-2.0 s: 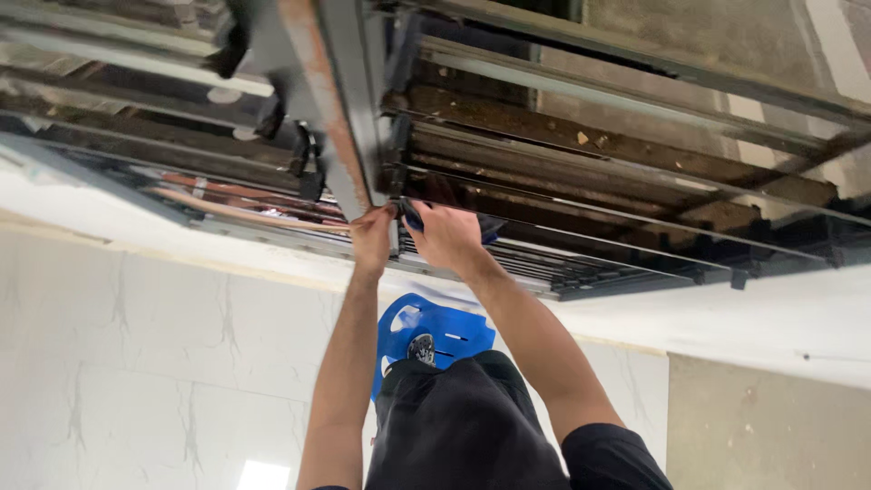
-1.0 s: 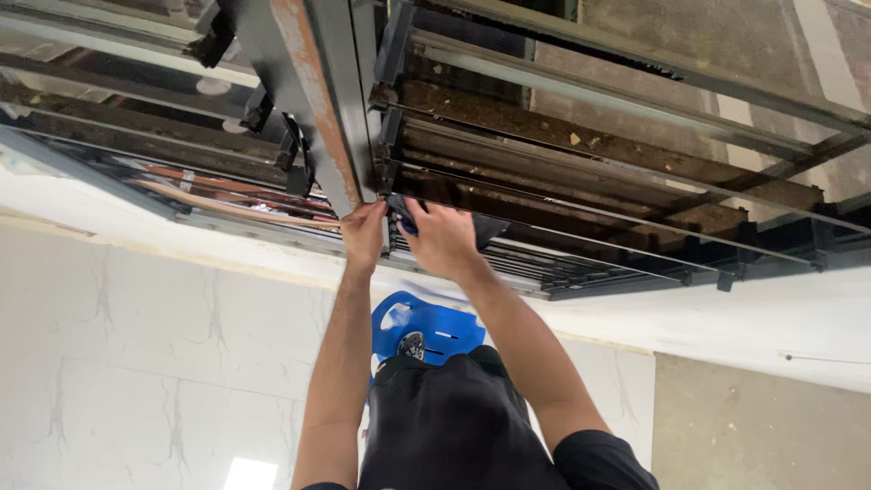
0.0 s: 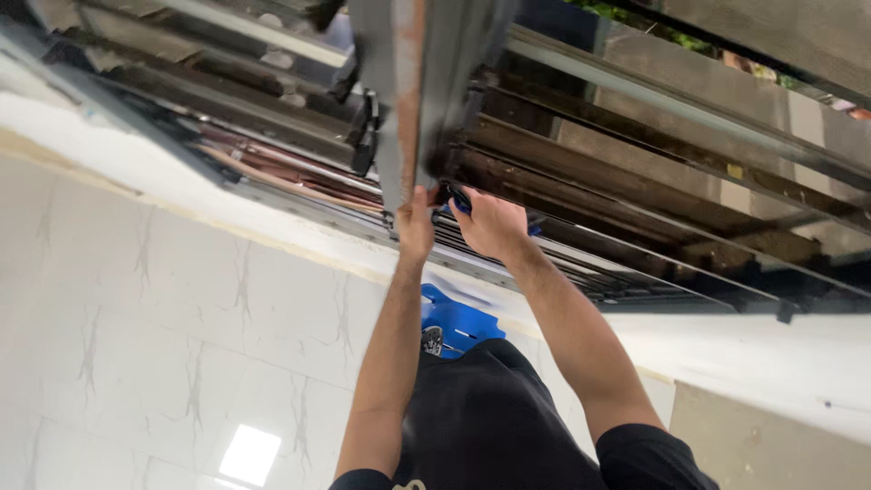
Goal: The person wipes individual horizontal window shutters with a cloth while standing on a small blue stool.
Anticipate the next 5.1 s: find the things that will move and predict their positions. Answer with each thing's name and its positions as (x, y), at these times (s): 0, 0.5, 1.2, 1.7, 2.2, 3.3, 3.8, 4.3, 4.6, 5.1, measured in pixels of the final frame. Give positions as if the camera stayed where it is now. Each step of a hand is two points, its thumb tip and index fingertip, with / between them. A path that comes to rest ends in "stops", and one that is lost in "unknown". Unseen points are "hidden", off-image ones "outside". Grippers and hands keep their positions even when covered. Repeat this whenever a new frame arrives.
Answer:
dark blue cleaning cloth: (487, 208) (580, 251) (613, 258) (496, 211) (618, 258) (616, 267) (671, 285) (634, 272) (609, 263) (547, 249)
left hand: (418, 191)/(435, 191) (415, 196)/(429, 197) (441, 200)/(442, 202) (440, 200)/(441, 195) (444, 203)/(443, 196) (434, 203)/(431, 200) (433, 206)/(429, 204) stops
right hand: (458, 208)/(466, 196) (558, 251)/(577, 230) (574, 247)/(585, 247) (459, 215)/(469, 190) (544, 228)/(564, 216) (574, 258)/(587, 247) (629, 271)/(632, 278) (582, 261)/(601, 228) (565, 256)/(586, 226) (516, 260)/(523, 227)

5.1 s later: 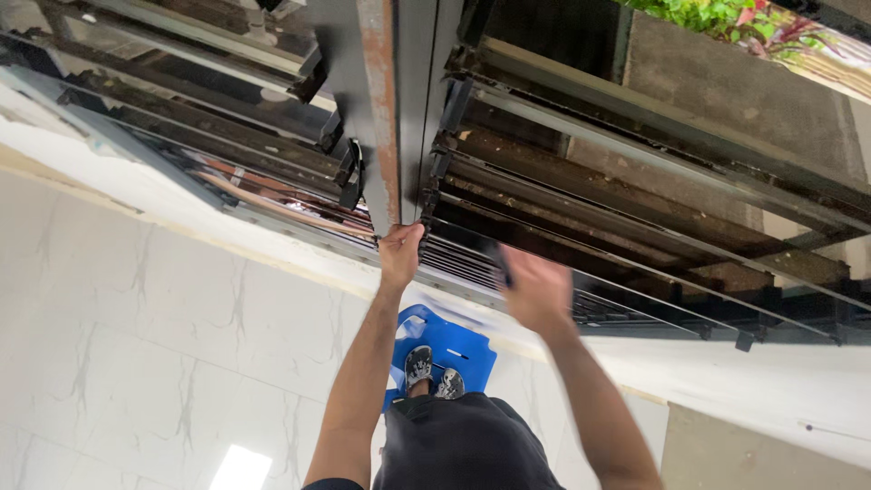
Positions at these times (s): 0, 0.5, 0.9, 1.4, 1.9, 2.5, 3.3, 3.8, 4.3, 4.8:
dark blue cleaning cloth: (531, 268) (468, 241) (619, 308) (676, 402) (512, 237) (552, 248) (537, 254) (658, 292) (764, 321) (656, 290)
left hand: (420, 229)/(421, 224) (412, 226)/(416, 221) (416, 226)/(418, 223) (392, 213)/(403, 208) (422, 210)/(419, 199) (421, 210)/(420, 198) (418, 212)/(416, 203) (419, 211)/(419, 199) (413, 206)/(416, 193) (414, 201)/(420, 198)
right hand: (501, 279)/(507, 247) (442, 267)/(442, 228) (579, 306)/(590, 279) (727, 429)/(707, 386) (465, 238)/(476, 206) (518, 239)/(531, 215) (559, 265)/(567, 256) (620, 285)/(631, 281) (710, 289)/(716, 277) (643, 278)/(650, 270)

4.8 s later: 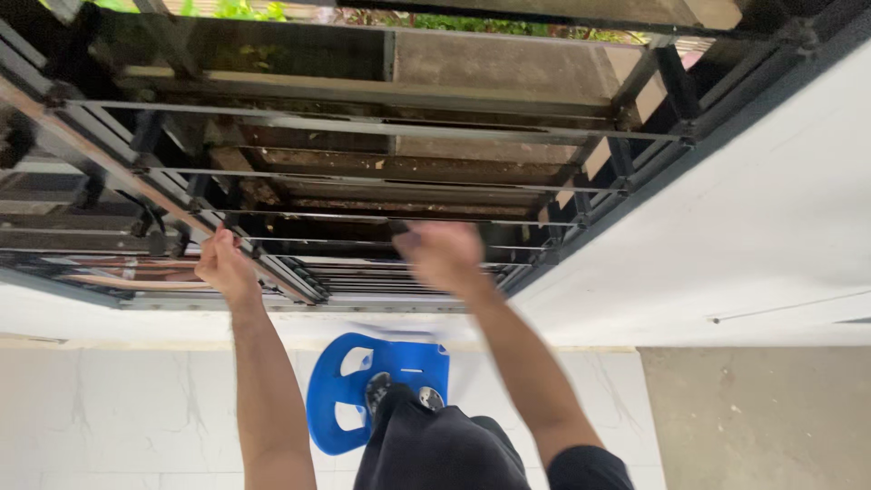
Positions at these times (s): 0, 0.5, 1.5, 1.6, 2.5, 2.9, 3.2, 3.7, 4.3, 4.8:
dark blue cleaning cloth: (452, 240) (535, 223) (287, 229) (257, 227) (247, 227) (355, 228) (369, 232) (257, 226) (363, 237) (506, 238)
left hand: (223, 233)/(232, 229) (246, 238)/(250, 238) (229, 238)/(228, 229) stops
right hand: (430, 232)/(446, 223) (490, 216)/(521, 231) (256, 239)/(284, 227) (208, 238)/(239, 223) (188, 235)/(209, 210) (294, 221)/(330, 231) (291, 224)/(325, 222) (202, 236)/(229, 226) (312, 237)/(329, 206) (426, 224)/(446, 200)

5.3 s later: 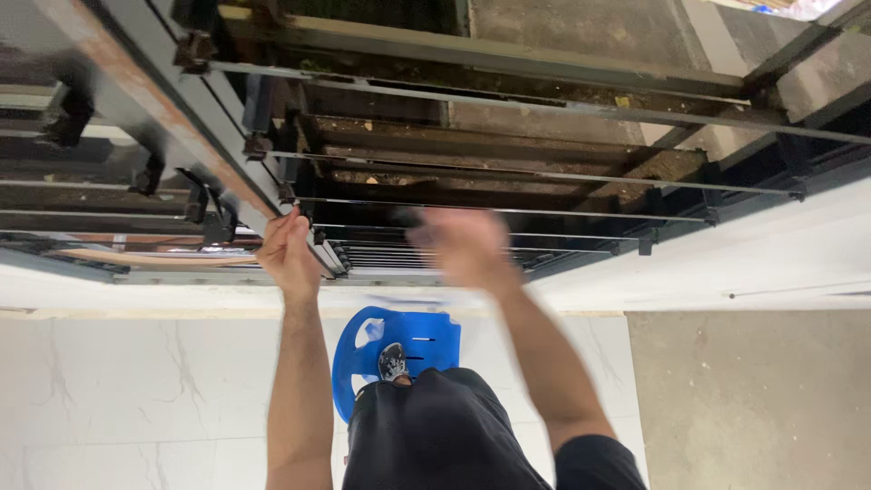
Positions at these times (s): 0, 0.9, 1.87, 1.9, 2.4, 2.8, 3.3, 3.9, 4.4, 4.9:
dark blue cleaning cloth: (460, 229) (596, 229) (636, 233) (631, 234) (395, 220) (593, 235) (479, 235) (652, 289) (361, 189) (680, 236)
left hand: (301, 222)/(302, 213) (300, 219)/(299, 208) (307, 222)/(306, 215) (307, 222)/(307, 215) (304, 222)/(318, 220) (300, 223)/(318, 231) (276, 223)/(295, 217) (285, 207)/(292, 204) (281, 195)/(294, 195) (283, 207)/(299, 216)
right hand: (437, 222)/(449, 200) (567, 205)/(575, 202) (604, 226)/(620, 211) (580, 226)/(596, 207) (359, 226)/(371, 199) (523, 224)/(542, 186) (438, 245)/(437, 225) (696, 316)/(671, 256) (305, 210)/(306, 162) (558, 201)/(577, 209)

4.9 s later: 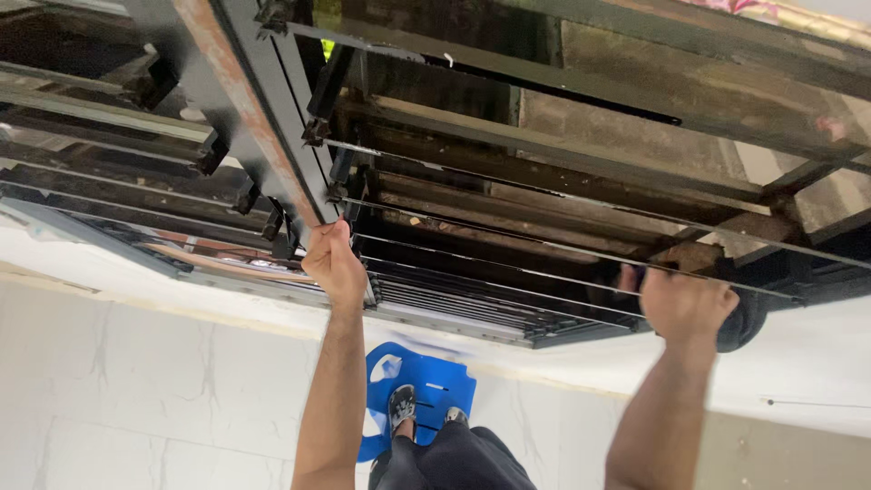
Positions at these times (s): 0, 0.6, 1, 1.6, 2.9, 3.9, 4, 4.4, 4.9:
dark blue cleaning cloth: (701, 302) (411, 233) (623, 284) (469, 241) (714, 274) (705, 282) (713, 286) (487, 243) (639, 280)
right hand: (586, 253)/(603, 263) (348, 248)/(347, 203) (559, 258)/(559, 263) (424, 255)/(431, 221) (643, 244)/(646, 243) (639, 267)/(658, 253) (641, 267)/(659, 249) (445, 238)/(463, 236) (583, 262)/(588, 259)

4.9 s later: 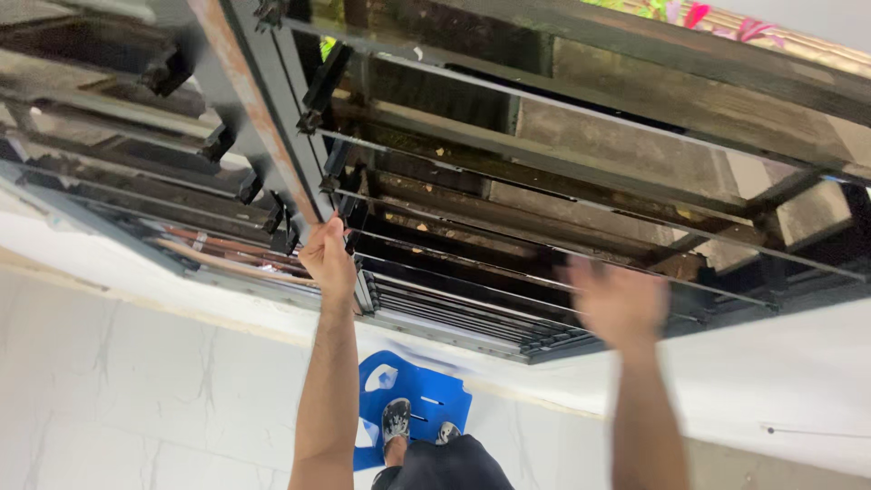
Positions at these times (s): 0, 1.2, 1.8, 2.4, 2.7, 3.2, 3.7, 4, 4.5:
dark blue cleaning cloth: (623, 286) (601, 265) (605, 270) (685, 368) (443, 222) (625, 267) (423, 192) (706, 273) (393, 187)
left hand: (335, 222)/(344, 218) (331, 216)/(351, 229) (311, 218)/(336, 211) (299, 180)/(301, 172) (306, 181)/(308, 170) (315, 181)/(316, 175) stops
right hand: (569, 266)/(575, 265) (547, 262)/(553, 236) (559, 265)/(570, 241) (681, 414)/(702, 333) (366, 237)/(378, 192) (604, 232)/(626, 239) (352, 199)/(357, 157) (608, 241)/(635, 226) (315, 209)/(319, 165)

